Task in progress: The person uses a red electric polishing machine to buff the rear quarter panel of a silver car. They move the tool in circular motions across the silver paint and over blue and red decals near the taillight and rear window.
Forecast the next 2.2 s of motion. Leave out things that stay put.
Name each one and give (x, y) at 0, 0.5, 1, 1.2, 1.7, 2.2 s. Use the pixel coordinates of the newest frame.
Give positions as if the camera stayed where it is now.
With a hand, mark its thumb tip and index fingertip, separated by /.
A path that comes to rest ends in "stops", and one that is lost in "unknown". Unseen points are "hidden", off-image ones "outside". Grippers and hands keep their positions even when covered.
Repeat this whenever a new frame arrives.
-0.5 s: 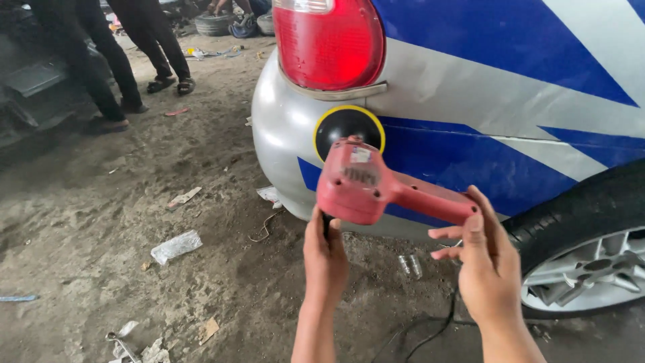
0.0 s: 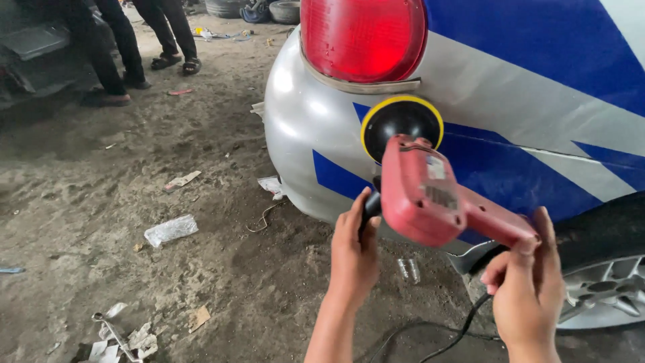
red electric polisher: (423, 182) (420, 183) (388, 174) (410, 181) (434, 212) (450, 202)
left hand: (373, 222)/(364, 192) (368, 223)/(362, 190) (339, 210)/(333, 180) (337, 212)/(344, 182) (356, 212)/(358, 185) (365, 218)/(334, 180)
right hand: (528, 241)/(541, 212) (529, 243)/(522, 224) (463, 247)/(477, 215) (426, 266)/(451, 221) (399, 270)/(421, 284) (420, 265)/(441, 285)

